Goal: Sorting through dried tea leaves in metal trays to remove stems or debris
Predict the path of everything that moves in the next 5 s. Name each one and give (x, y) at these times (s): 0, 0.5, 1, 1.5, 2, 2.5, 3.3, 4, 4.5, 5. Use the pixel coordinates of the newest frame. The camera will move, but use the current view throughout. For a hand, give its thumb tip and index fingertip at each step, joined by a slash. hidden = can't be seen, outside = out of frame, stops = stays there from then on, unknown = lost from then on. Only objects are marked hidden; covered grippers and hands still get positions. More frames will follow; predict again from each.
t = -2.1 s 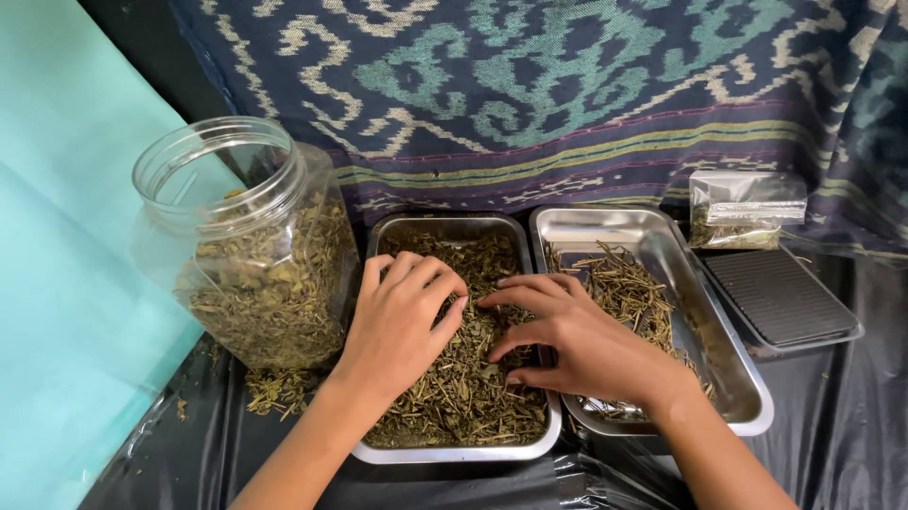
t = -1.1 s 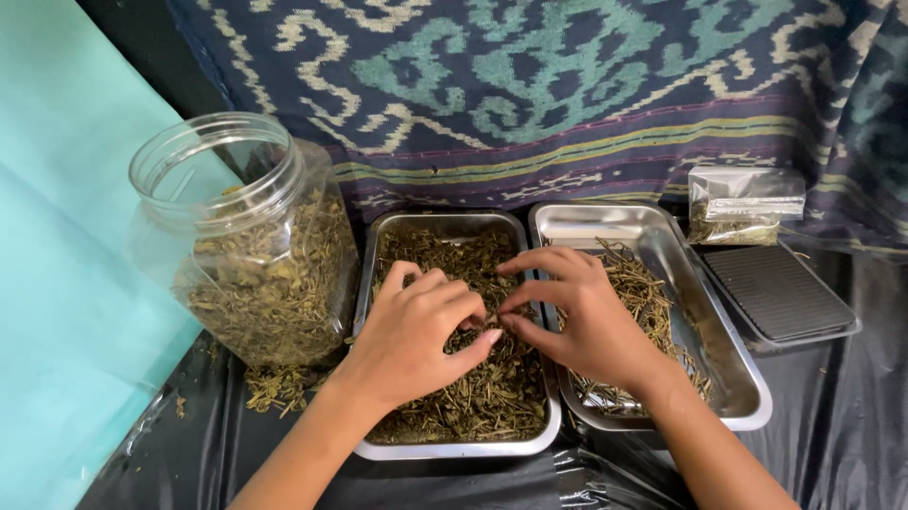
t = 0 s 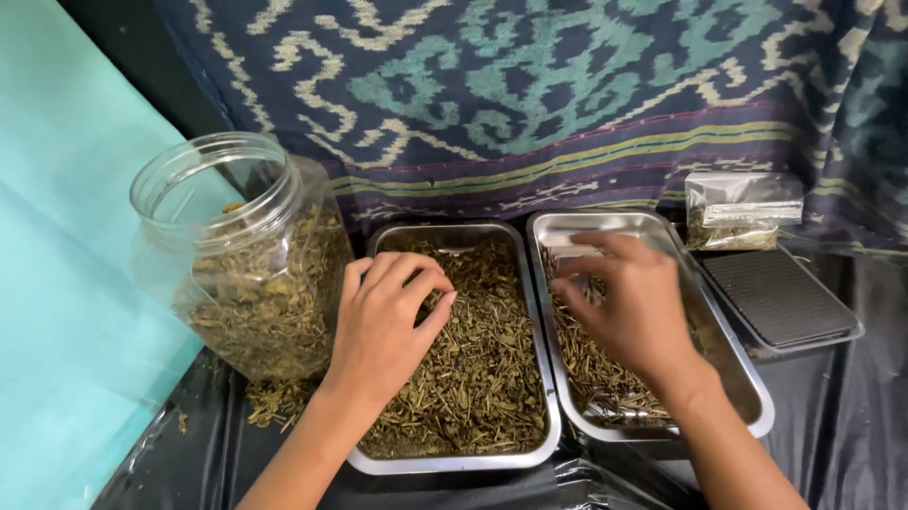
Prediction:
small dried tea leaf: hidden hidden (507, 306) (493, 318) (228, 136) hidden hidden hidden hidden hidden
small dried tea leaf: hidden hidden hidden hidden hidden hidden hidden (504, 345) (509, 327) (508, 315)
left hand: (450, 296)/(447, 296) (461, 302)/(463, 301) (468, 310)/(465, 306) (487, 322)/(489, 317) (189, 136)/(186, 146) (388, 202)/(393, 201) (486, 310)/(484, 310) (493, 318)/(496, 315) (512, 332)/(513, 317) (496, 326)/(501, 320)
right hand: (561, 282)/(562, 279) (507, 329)/(504, 325) (513, 309)/(514, 306) (503, 317)/(498, 316) (503, 314)/(502, 301) (510, 329)/(510, 314) (521, 368)/(520, 363) (507, 351)/(513, 346) (509, 332)/(502, 331) (513, 323)/(508, 317)

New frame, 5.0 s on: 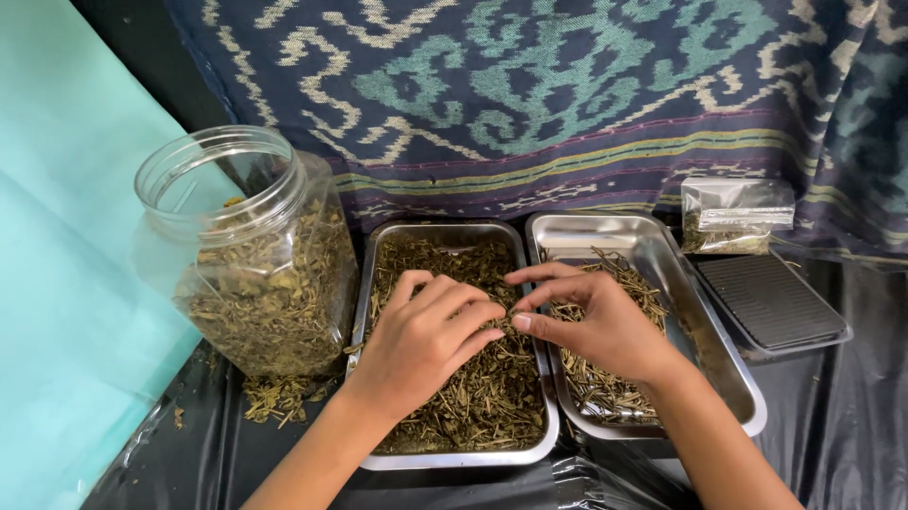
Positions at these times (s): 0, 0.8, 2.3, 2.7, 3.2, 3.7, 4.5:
small dried tea leaf: hidden hidden hidden (510, 353) (506, 327) (505, 324) hidden
left hand: (497, 327)/(501, 321) (501, 329)/(509, 322) (235, 121)/(249, 115) (492, 302)/(496, 293) (502, 339)/(500, 324) (497, 329)/(504, 325) (201, 144)/(200, 145)
right hand: (513, 324)/(508, 318) (502, 335)/(498, 328) (523, 393)/(519, 384) (513, 357)/(513, 352) (513, 324)/(509, 322) (510, 324)/(504, 324) (507, 325)/(500, 326)

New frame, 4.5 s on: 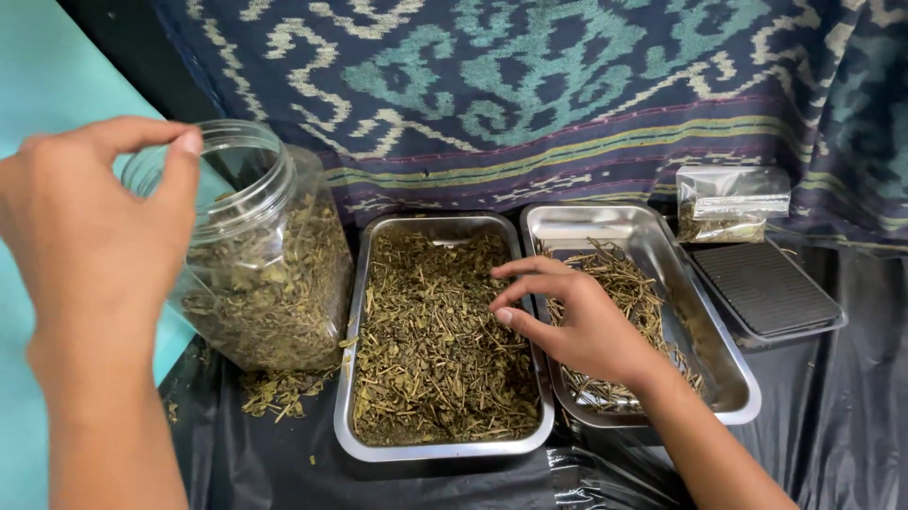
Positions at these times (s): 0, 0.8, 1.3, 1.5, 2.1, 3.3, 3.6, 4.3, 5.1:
small dried tea sprig: hidden hidden hidden hidden hidden hidden (515, 367) (495, 300) (487, 295)
left hand: (186, 137)/(185, 139) (472, 304)/(477, 293) (491, 317)/(500, 300) (494, 320)/(496, 310) (472, 296)/(479, 286) (481, 306)/(481, 301) (478, 307)/(479, 299) (488, 311)/(495, 298) (476, 302)/(482, 288)
right hand: (499, 314)/(492, 316) (495, 365)/(495, 357) (507, 311)/(503, 312) (501, 315)/(504, 320) (507, 370)/(510, 363) (516, 374)/(525, 357) (522, 376)/(524, 371) (507, 301)/(501, 298) (504, 312)/(494, 308)

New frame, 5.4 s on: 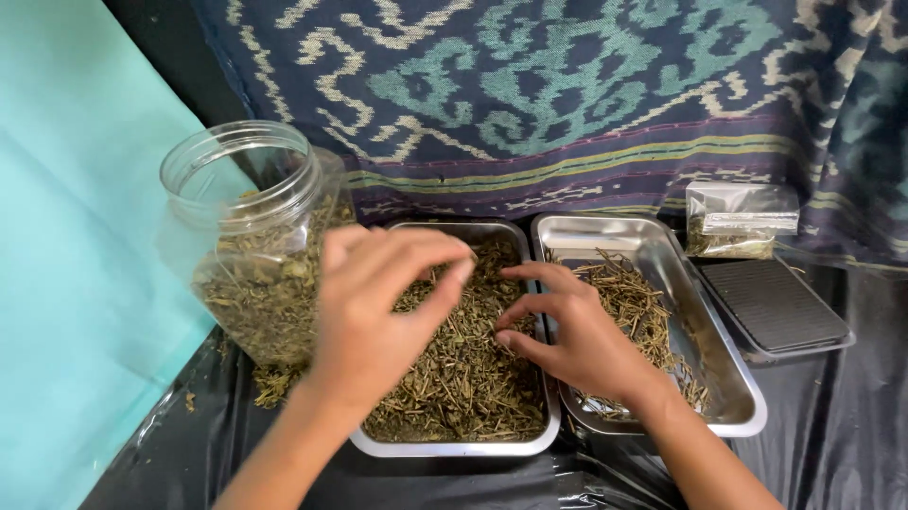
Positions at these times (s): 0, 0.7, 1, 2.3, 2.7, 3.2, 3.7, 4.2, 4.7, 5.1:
small dried tea stem: hidden hidden hidden hidden hidden hidden hidden (498, 327) (522, 292) hidden
left hand: (467, 269)/(473, 255) (279, 149)/(275, 138) (454, 238)/(458, 231) (253, 115)/(250, 110) (282, 149)/(298, 138) (453, 319)/(458, 297) (484, 315)/(485, 304) (496, 327)/(503, 318) (486, 312)/(489, 310) (490, 314)/(495, 311)
right hand: (502, 336)/(500, 331) (503, 332)/(500, 331) (501, 337)/(500, 329) (512, 305)/(511, 294) (512, 307)/(507, 303) (510, 314)/(516, 315) (506, 333)/(509, 332) (502, 330)/(504, 334) (527, 296)/(526, 296) (559, 311)/(552, 293)

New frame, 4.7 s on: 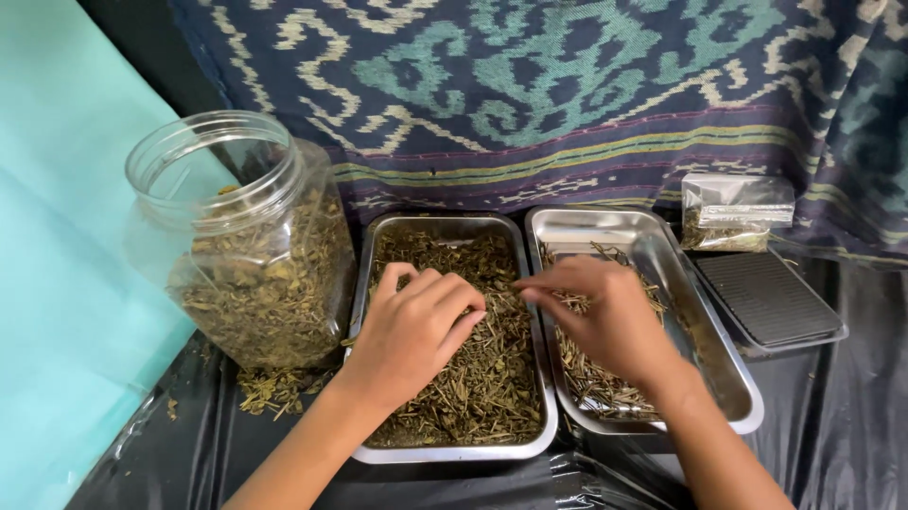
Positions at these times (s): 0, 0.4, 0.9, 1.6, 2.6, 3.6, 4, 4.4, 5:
small dried tea leaf: hidden hidden hidden hidden hidden (487, 293) (413, 223) hidden hidden
left hand: (480, 312)/(482, 310) (484, 314)/(489, 310) (457, 291)/(460, 284) (444, 288)/(441, 292) (427, 269)/(428, 285) (481, 303)/(481, 304) (403, 226)/(403, 228) (188, 135)/(201, 143) (470, 288)/(466, 257)
right hand: (522, 295)/(521, 295) (555, 309)/(547, 291) (576, 292)/(577, 287) (517, 325)/(517, 315) (457, 346)/(463, 324) (493, 297)/(487, 300) (492, 298)/(491, 294) (491, 304)/(488, 291) (477, 332)/(478, 310)

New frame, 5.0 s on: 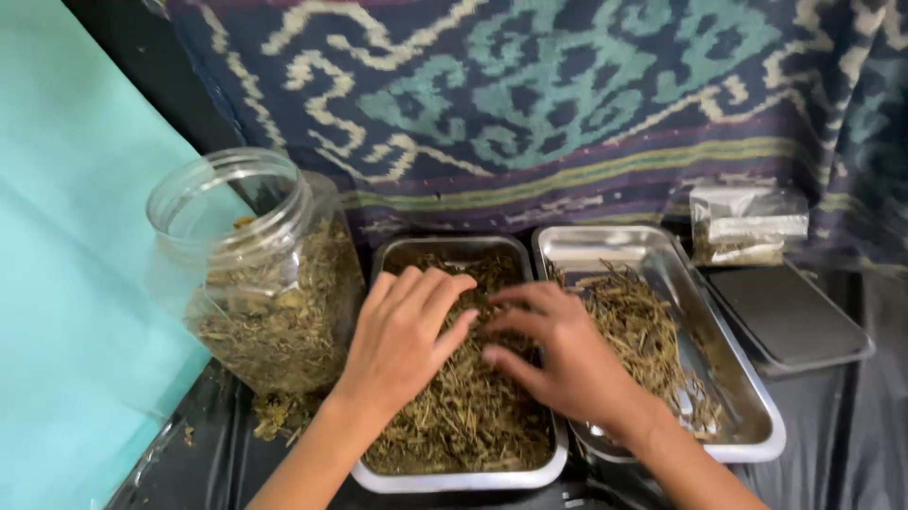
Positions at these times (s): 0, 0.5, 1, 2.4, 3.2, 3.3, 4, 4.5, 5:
left hand: (473, 312)/(469, 282) (467, 309)/(472, 290) (468, 316)/(463, 309) (474, 327)/(474, 321) (491, 337)/(493, 330) (490, 335)/(493, 326) (504, 340)/(493, 331) (499, 332)/(489, 328) (497, 328)/(485, 330)
right hand: (481, 357)/(482, 334) (497, 332)/(495, 320) (588, 314)/(587, 309) (516, 335)/(514, 312) (499, 342)/(499, 335) (498, 344)/(498, 332) (501, 334)/(497, 319) (504, 334)/(499, 321) (498, 339)/(495, 325)

